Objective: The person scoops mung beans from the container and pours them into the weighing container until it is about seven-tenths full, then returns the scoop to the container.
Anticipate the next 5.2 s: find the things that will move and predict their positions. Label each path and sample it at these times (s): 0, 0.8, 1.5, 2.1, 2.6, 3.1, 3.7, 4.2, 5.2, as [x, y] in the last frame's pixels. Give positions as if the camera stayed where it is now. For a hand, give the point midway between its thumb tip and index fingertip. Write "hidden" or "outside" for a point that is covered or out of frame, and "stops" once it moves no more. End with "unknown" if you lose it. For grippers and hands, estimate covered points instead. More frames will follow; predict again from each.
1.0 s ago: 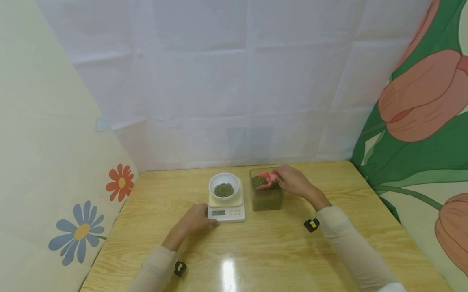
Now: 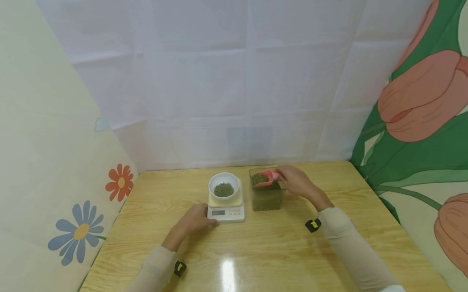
pink plastic scoop: [264, 178] [266, 176] [266, 175] [266, 172] [263, 171] [259, 170] [256, 169] [252, 169] [244, 170]
right hand: [277, 179] [280, 177] [280, 176] [280, 174] [278, 171] [273, 171] [269, 171] [266, 170] [257, 170]

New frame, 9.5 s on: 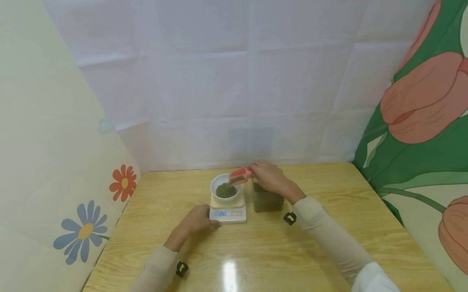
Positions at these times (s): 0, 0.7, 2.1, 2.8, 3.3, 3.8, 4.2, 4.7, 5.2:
pink plastic scoop: [239, 176] [239, 176] [243, 175] [250, 173] [258, 170] [265, 169] [270, 170] [275, 171] [276, 175]
right hand: [250, 175] [250, 175] [254, 174] [263, 173] [272, 170] [279, 168] [283, 168] [287, 170] [288, 172]

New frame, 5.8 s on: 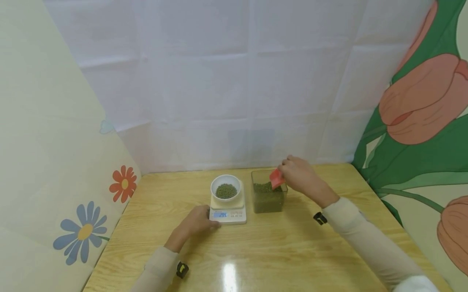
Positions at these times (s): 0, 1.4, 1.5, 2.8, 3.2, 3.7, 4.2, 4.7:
pink plastic scoop: [276, 178] [273, 183] [273, 183] stops
right hand: [286, 176] [279, 185] stops

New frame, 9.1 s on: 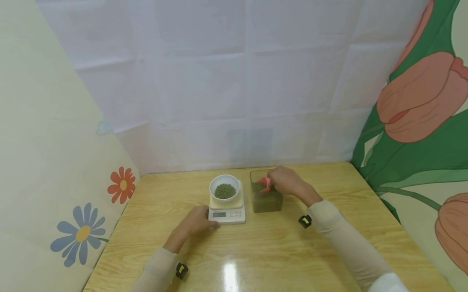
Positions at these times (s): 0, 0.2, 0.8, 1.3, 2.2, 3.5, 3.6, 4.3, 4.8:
right hand: [274, 183] [275, 182] [274, 182] [275, 182] [277, 180] [280, 179] [281, 179] stops

